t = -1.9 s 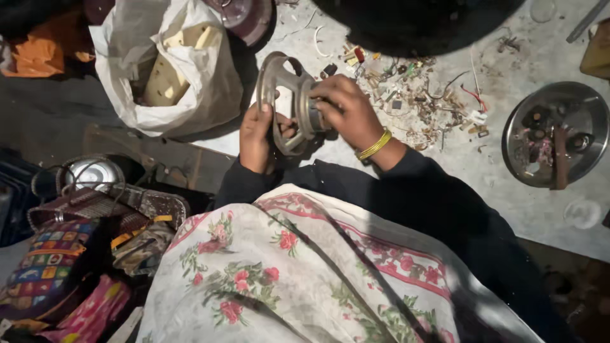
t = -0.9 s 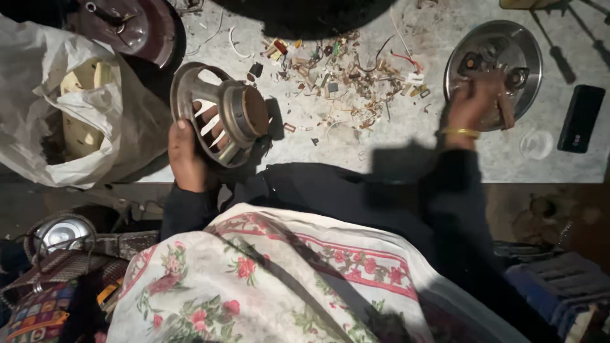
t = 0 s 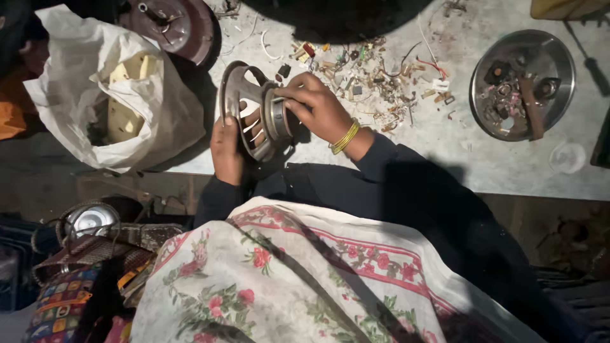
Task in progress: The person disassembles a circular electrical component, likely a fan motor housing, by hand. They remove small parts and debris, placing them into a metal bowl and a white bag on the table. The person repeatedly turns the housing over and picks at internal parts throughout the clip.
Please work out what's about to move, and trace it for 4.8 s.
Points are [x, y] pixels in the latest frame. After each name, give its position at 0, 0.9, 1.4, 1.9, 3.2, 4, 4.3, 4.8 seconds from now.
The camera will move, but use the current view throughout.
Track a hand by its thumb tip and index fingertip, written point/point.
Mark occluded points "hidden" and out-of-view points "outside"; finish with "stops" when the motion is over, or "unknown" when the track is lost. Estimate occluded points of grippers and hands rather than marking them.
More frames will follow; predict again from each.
metal speaker frame with magnet: [255, 111] [241, 111] [229, 116] [226, 113] [227, 111] [234, 112] [262, 105] [334, 107]
small white plastic piece: [440, 85] [440, 85] [440, 85] [403, 89] [437, 106] hidden hidden hidden
left hand: [226, 119]/[239, 106] [205, 119]/[219, 105] [189, 123]/[204, 108] [185, 117]/[200, 104] [183, 118]/[199, 103] [190, 121]/[207, 106] [248, 121]/[258, 117] [360, 155]/[362, 133]
right hand: [287, 104]/[277, 92] [281, 108]/[278, 90] [457, 80]/[460, 70] [399, 97]/[403, 87] [427, 110]/[427, 97] [435, 110]/[437, 98] [409, 111]/[414, 95] [373, 118]/[375, 101]

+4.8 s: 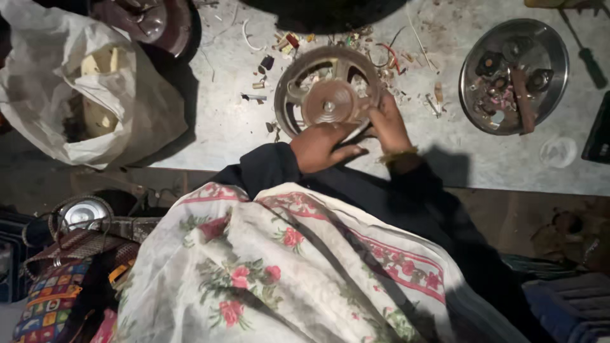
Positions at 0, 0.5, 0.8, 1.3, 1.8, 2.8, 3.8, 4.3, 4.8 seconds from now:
metal speaker frame with magnet: [327, 98] [381, 111] [379, 95] [321, 102] [335, 106] [360, 95] [360, 89] [280, 97] [305, 113]
small white plastic piece: hidden hidden hidden hidden hidden hidden hidden [362, 103] [384, 89]
left hand: [351, 148]/[354, 125] [332, 120]/[329, 105] [331, 110]/[328, 89] [275, 132]/[266, 113] [294, 131]/[286, 111] [324, 120]/[320, 103] [321, 122]/[326, 103] [251, 145]/[254, 119] [274, 152]/[277, 128]
right hand: [367, 110]/[369, 92] [425, 128]/[423, 110] [424, 114]/[424, 94] [370, 108]/[367, 87] [382, 111]/[379, 93] [404, 115]/[407, 100] [371, 133]/[386, 110] [351, 144]/[345, 134] [379, 117]/[380, 99]

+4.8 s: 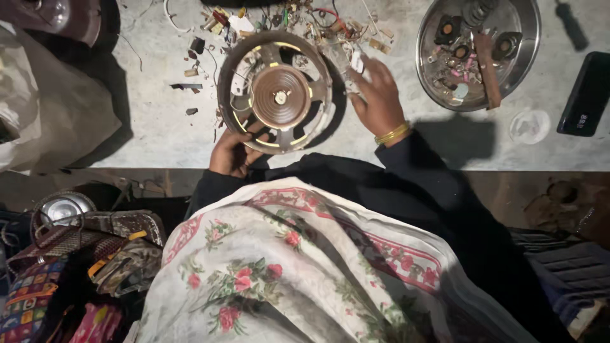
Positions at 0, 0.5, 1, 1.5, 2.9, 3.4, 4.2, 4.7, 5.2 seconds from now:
metal speaker frame with magnet: [277, 93] [274, 84] [314, 94] [351, 75] [345, 17] [376, 62] [300, 96] [297, 93] [276, 85]
small white plastic piece: [357, 62] [361, 70] hidden hidden hidden hidden [410, 112] stops
small clear plastic cup: [335, 57] [353, 55] [390, 93] hidden hidden hidden hidden hidden [386, 92]
left hand: [247, 137]/[251, 112] [248, 132]/[247, 108] [272, 133]/[280, 107] [309, 110]/[314, 86] [231, 148]/[235, 135] [260, 126]/[262, 104] [316, 135]/[309, 94] [325, 142]/[325, 118] [250, 108]/[254, 101]
right hand: [356, 93]/[355, 73] [354, 75]/[360, 53] [398, 101]/[405, 80] [397, 82]/[398, 65] [398, 0]/outside [424, 61]/[428, 48] [374, 75]/[372, 69] [369, 76]/[368, 73] [327, 83]/[328, 78]

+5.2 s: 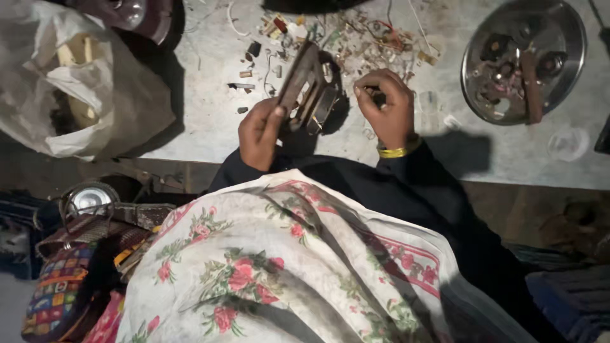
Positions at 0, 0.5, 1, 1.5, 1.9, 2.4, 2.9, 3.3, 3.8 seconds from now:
metal speaker frame with magnet: [309, 91] [296, 85] [283, 79] [270, 81] [255, 86] [222, 85] [239, 81] [256, 84] [292, 63]
left hand: [282, 111]/[285, 105] [266, 104]/[276, 97] [247, 95]/[261, 90] [228, 97]/[245, 89] [209, 106]/[225, 96] [169, 107]/[184, 98] [188, 99]/[207, 91] [213, 102]/[230, 96] [256, 84]/[266, 74]
right hand: [359, 91]/[361, 87] [325, 84]/[321, 78] [331, 82]/[332, 75] [328, 80]/[326, 71] [383, 121]/[383, 116] [375, 162]/[370, 161] [362, 121]/[361, 116] [365, 117]/[364, 113] [398, 88]/[398, 87]

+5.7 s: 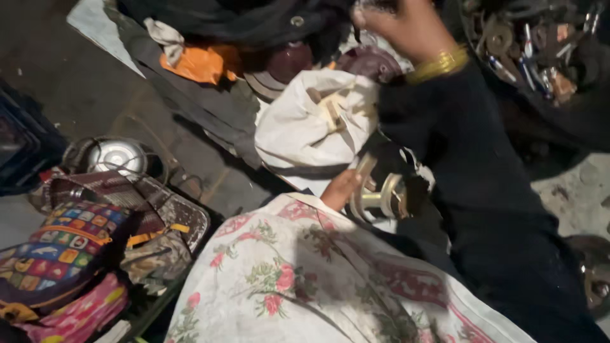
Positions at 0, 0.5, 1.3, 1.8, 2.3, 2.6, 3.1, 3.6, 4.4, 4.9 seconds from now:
metal speaker frame with magnet: [377, 193] [353, 180] [328, 171] [337, 172] [340, 170] [339, 171] [417, 164] [486, 210] [550, 230] [556, 246]
left hand: [364, 173]/[369, 175] [340, 179]/[338, 165] [314, 168]/[309, 153] [321, 173]/[316, 157] [329, 171]/[324, 157] [327, 173]/[328, 157] [404, 175]/[409, 164] [487, 216]/[492, 206] [546, 258]/[556, 245] [558, 274]/[575, 268]
right hand: [363, 18]/outside [460, 216]/[464, 207] [396, 199]/[402, 185] [379, 168]/[374, 154] [372, 156]/[362, 156] [371, 158]/[361, 159] [443, 189]/[449, 184] [495, 251]/[499, 249] [571, 258]/[581, 249] [541, 255]/[532, 236]

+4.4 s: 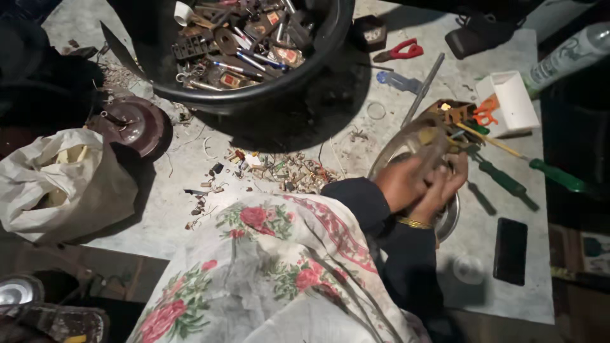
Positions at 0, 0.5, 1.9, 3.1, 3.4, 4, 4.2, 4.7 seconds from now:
metal speaker frame with magnet: [415, 157] [426, 167] [407, 166] [373, 168] [360, 162] [355, 165] [364, 176] [356, 160]
left hand: [425, 182]/[427, 167] [441, 191]/[449, 178] [405, 180]/[403, 169] [366, 178]/[365, 170] [354, 178]/[354, 169] [348, 176]/[347, 168] [355, 189]/[355, 180] [351, 178]/[351, 169]
right hand: [444, 170]/[449, 159] [437, 180]/[424, 168] [416, 183]/[427, 166] [378, 198]/[388, 183] [369, 202]/[376, 199] [392, 195]/[397, 183] [395, 179]/[383, 169] [367, 198]/[368, 191]

